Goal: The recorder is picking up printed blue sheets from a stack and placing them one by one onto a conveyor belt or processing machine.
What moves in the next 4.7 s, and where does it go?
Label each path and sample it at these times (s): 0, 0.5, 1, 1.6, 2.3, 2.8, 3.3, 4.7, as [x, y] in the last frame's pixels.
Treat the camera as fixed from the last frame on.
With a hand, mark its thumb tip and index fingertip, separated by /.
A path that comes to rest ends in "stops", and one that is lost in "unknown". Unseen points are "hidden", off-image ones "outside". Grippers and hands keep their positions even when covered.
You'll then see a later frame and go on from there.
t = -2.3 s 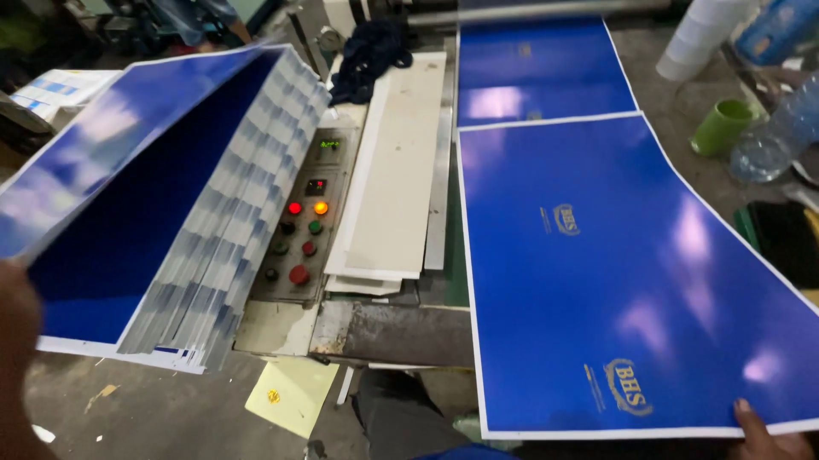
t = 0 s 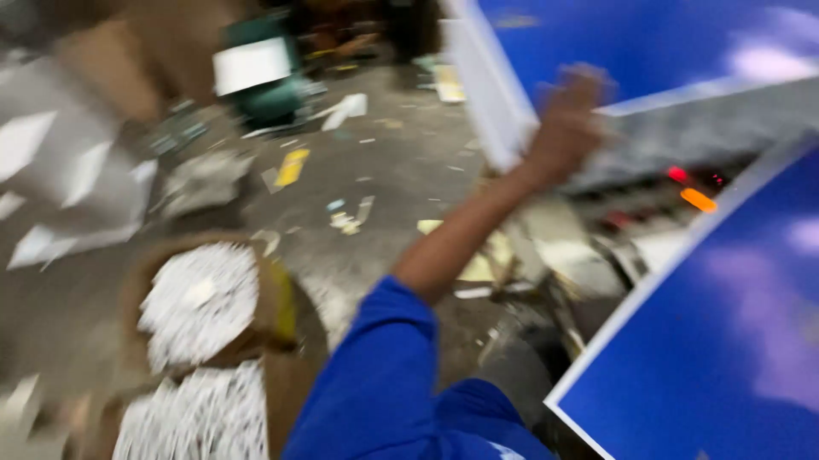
blue printed sheet: [653, 45] [722, 21] [800, 71] outside outside outside outside hidden
blue printed sheet: hidden hidden outside outside outside outside [652, 24] outside
left hand: [617, 137]/[605, 86] [542, 120]/[518, 114] [583, 155]/[557, 156] [640, 268]/[632, 259] outside [620, 210]/[617, 196] [475, 117]/[466, 102] [671, 353]/[674, 343]

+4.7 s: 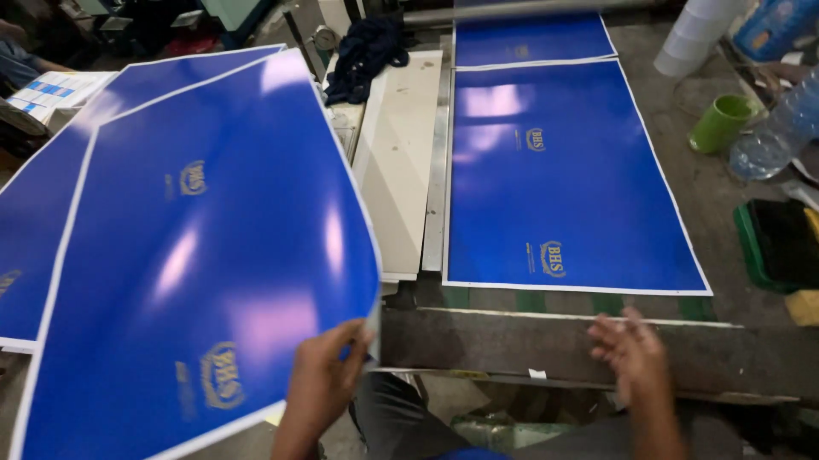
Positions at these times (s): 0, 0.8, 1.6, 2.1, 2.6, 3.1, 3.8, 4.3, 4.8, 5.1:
blue printed sheet: [205, 256] [435, 296] [602, 275] [591, 253] [564, 192] [531, 99] stops
blue printed sheet: [45, 211] [45, 211] [109, 173] [222, 242] [221, 247] [327, 269] [525, 283] [595, 273] [594, 262] [577, 242]
blue printed sheet: hidden hidden [104, 206] [104, 206] [104, 206] [104, 206] [104, 206] [122, 205] [180, 198] [218, 237]
blue printed sheet: hidden hidden hidden hidden hidden hidden hidden hidden [178, 288] [276, 317]
left hand: [369, 332]/[366, 322] [308, 311]/[305, 291] [75, 341]/[66, 355] [331, 312]/[327, 316] [352, 330]/[349, 321] [502, 352]/[494, 339] [178, 330]/[139, 334] [81, 346]/[71, 369] [126, 327]/[120, 340] [248, 325]/[243, 332]
right hand: [619, 324]/[625, 308] [585, 364]/[581, 361] [799, 421]/[789, 415] [720, 403]/[723, 391] [654, 337]/[657, 322] [477, 397]/[473, 376] [667, 385]/[669, 360] [765, 416]/[755, 408] [761, 419]/[751, 415] [692, 391]/[693, 386]

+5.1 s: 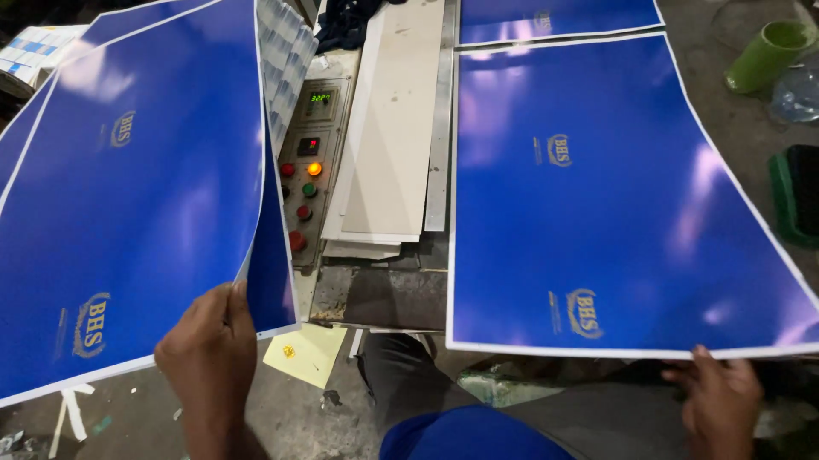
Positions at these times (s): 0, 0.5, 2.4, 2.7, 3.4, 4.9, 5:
blue printed sheet: [601, 198] outside outside outside outside hidden hidden
blue printed sheet: [134, 198] [72, 203] hidden [623, 244] [590, 139] outside outside
blue printed sheet: [271, 275] [286, 246] [158, 193] [150, 201] [162, 201] [349, 189] [363, 188]
left hand: [242, 283]/[238, 290] [239, 281]/[233, 277] [263, 339]/[219, 306] [204, 322]/[193, 310] [217, 317]/[213, 309] [453, 301]/[447, 270] [439, 296]/[431, 269]
right hand: [701, 350]/[702, 345] [670, 299]/[674, 284] unknown

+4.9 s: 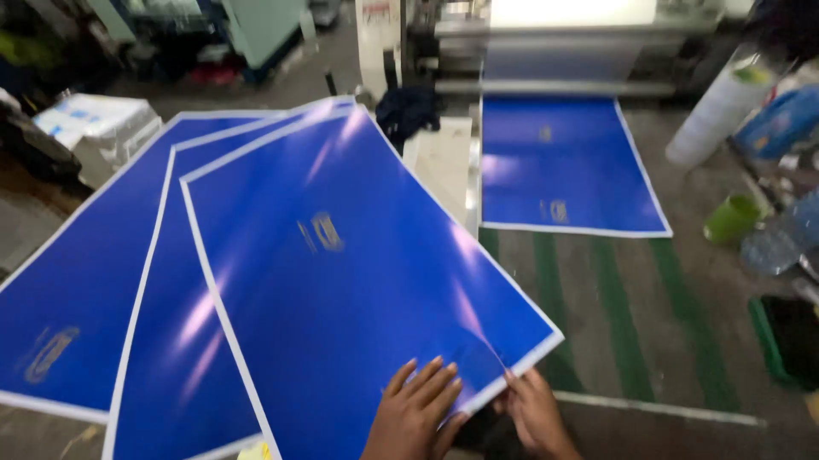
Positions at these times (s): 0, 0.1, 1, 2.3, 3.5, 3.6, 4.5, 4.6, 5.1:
blue printed sheet: [358, 287] [372, 287] hidden [555, 138] stops
blue printed sheet: [186, 307] [186, 307] [286, 241] [438, 287] [596, 315] [605, 308] [583, 240] [576, 146] [576, 146]
blue printed sheet: [83, 275] [83, 275] [83, 275] [83, 275] [153, 240] [160, 215] [238, 281] [246, 279] [357, 315]
left hand: [460, 412]/[455, 378] [446, 405]/[440, 376] [282, 333]/[270, 339] [492, 386]/[490, 375] [74, 401]/[69, 398] [67, 404]/[61, 402] [336, 347]/[331, 342] [355, 352]/[351, 343] [513, 379]/[503, 370]

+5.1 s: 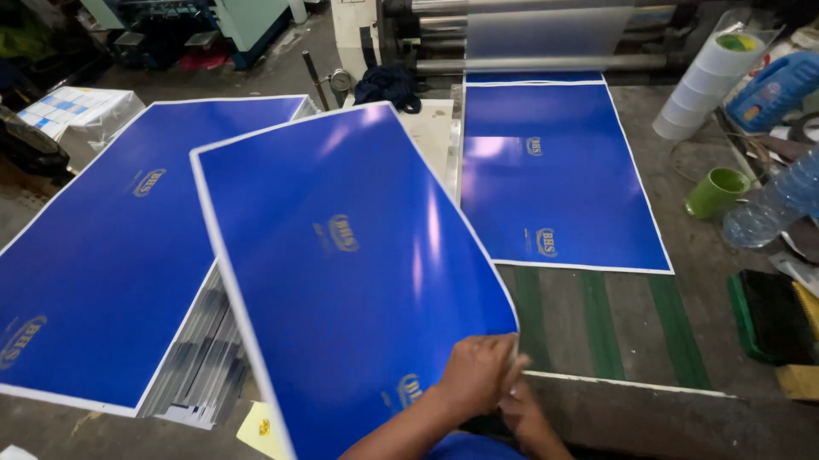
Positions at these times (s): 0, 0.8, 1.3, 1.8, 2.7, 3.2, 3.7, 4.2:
blue printed sheet: [358, 281] [589, 292] [605, 306] [595, 278] [612, 99] stops
blue printed sheet: [115, 243] [159, 211] [206, 208] [303, 235] [403, 256] [531, 278] [601, 296] [618, 301]
blue printed sheet: hidden hidden [166, 205] [166, 205] [166, 205] [166, 205] [178, 153] [406, 146]
left hand: [515, 353]/[506, 344] [166, 355]/[150, 363] [263, 287]/[259, 299] [368, 308]/[360, 310] [537, 345]/[531, 327] [230, 293]/[214, 303] [129, 302]/[117, 315] [360, 292]/[344, 305]
right hand: [497, 390]/[491, 372] [738, 421]/[751, 403] [712, 455]/[731, 433] [674, 416]/[679, 411] [500, 390]/[499, 366] [619, 386]/[628, 377] [753, 423]/[765, 400] [712, 457]/[723, 441]

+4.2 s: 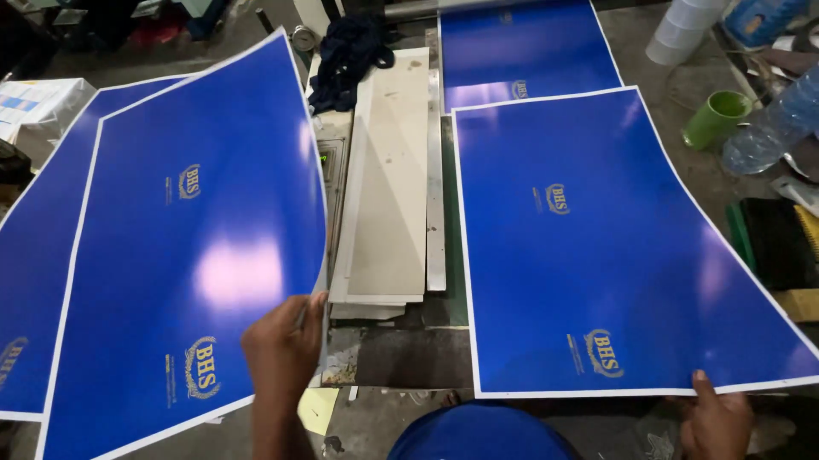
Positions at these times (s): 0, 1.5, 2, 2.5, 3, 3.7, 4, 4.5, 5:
blue printed sheet: [595, 249] [531, 32] [531, 32] [531, 32] [531, 32] [531, 32] [531, 32] hidden hidden
blue printed sheet: [192, 249] [417, 248] [553, 238] [590, 238] [579, 242] [562, 172] [533, 55] stops
blue printed sheet: [38, 256] [38, 256] [99, 220] [105, 162] [159, 235] [115, 230] [176, 241] [382, 220] [516, 236]
blue printed sheet: hidden hidden hidden [126, 285] [167, 261] [235, 220] [347, 255] [181, 262] [216, 250]
left hand: [325, 295]/[312, 311] [454, 294]/[445, 271] [177, 343]/[137, 365] [95, 318]/[81, 334] [249, 295]/[235, 320] [176, 302]/[170, 310] [321, 283]/[315, 285] [505, 288]/[495, 272] [376, 361]/[364, 302]
right hand: [699, 374]/[708, 357] [527, 332]/[527, 315] [650, 333]/[658, 316] [686, 354]/[694, 338] [666, 364]/[671, 357] [621, 278]/[620, 272] [548, 301]/[547, 287] [502, 322]/[498, 310] [638, 319]/[640, 311]

